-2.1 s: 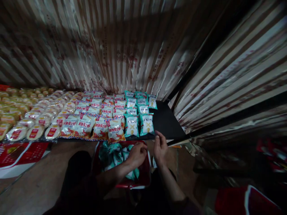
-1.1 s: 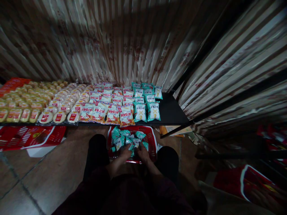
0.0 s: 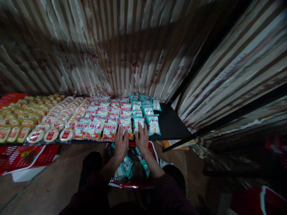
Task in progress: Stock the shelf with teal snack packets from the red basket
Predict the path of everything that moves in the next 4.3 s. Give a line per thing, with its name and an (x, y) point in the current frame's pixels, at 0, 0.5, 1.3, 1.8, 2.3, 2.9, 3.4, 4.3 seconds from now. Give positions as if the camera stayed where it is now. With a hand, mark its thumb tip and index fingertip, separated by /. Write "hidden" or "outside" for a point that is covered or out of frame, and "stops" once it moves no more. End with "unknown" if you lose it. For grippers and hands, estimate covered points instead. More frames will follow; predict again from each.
teal snack packet: hidden hidden hidden hidden hidden (134, 164) (135, 167) (143, 171)
left hand: (126, 138)/(128, 130) (126, 140)/(130, 132) (127, 140)/(130, 134) (127, 140)/(129, 132) (127, 146)/(129, 136) (126, 177)/(127, 173) (118, 170)/(118, 162) (124, 180)/(125, 167)
right hand: (137, 132)/(139, 124) (136, 132)/(139, 124) (126, 118)/(127, 113) (126, 118)/(126, 113) (142, 143)/(139, 135) (138, 168)/(135, 164) (141, 168)/(141, 161) (147, 175)/(147, 168)

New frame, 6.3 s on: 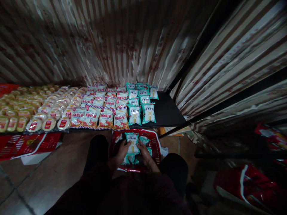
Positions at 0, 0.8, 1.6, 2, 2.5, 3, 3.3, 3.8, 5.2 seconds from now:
teal snack packet: (132, 143) (139, 142) (139, 138) (140, 139) (144, 140) (153, 135) (150, 135) (147, 136) (174, 121)
left hand: (131, 142)/(129, 140) (139, 142)/(136, 138) (139, 139)/(137, 136) (140, 141)/(138, 136) (141, 140)/(141, 137) (147, 135)/(149, 134) (153, 138)/(151, 133) (150, 137)/(149, 133) (172, 125)/(171, 119)
right hand: (136, 145)/(136, 140) (144, 139)/(143, 135) (145, 142)/(147, 135) (145, 144)/(145, 138) (149, 144)/(148, 137) (158, 142)/(159, 133) (154, 145)/(154, 134) (152, 145)/(152, 135) (175, 127)/(179, 121)

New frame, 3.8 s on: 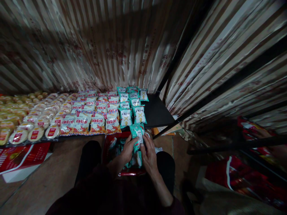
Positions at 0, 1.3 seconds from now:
teal snack packet: (137, 137) (161, 121)
left hand: (139, 138)/(139, 133) (160, 124)/(158, 119)
right hand: (142, 145)/(142, 136) (162, 126)/(166, 120)

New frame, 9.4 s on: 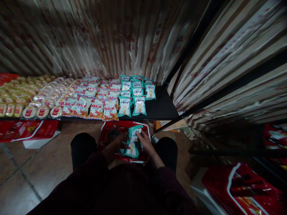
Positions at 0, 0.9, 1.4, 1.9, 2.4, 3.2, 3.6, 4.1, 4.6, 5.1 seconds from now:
teal snack packet: (134, 134) (135, 134) (142, 132) (144, 131) (149, 128) (156, 120) (161, 111) (159, 103) (155, 98) (152, 98)
left hand: (128, 131)/(130, 136) (133, 135)/(133, 136) (141, 133)/(137, 131) (139, 131)/(141, 131) (142, 129)/(142, 125) (149, 123)/(150, 119) (154, 117)/(156, 112) (155, 110)/(157, 105) (157, 105)/(153, 100) (157, 103)/(151, 99)
right hand: (137, 132)/(135, 132) (140, 133)/(137, 132) (146, 132)/(144, 131) (150, 133)/(147, 130) (150, 132)/(153, 128) (160, 126)/(163, 121) (164, 115)/(166, 111) (163, 106)/(164, 104) (160, 101)/(159, 99) (155, 102)/(156, 100)

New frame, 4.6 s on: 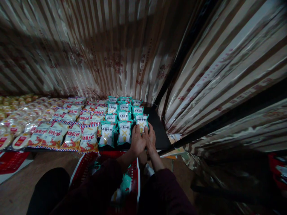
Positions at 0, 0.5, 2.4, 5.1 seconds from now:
teal snack packet: (141, 124) (139, 122) (138, 122) (135, 127)
teal snack packet: (123, 186) (123, 186) hidden (123, 163)
left hand: (143, 133)/(139, 125) (143, 130)/(137, 124) (141, 146)/(142, 134) (112, 179)/(111, 174)
right hand: (146, 127)/(147, 124) (142, 128)/(144, 124) (152, 113)/(148, 110) (119, 173)/(118, 170)

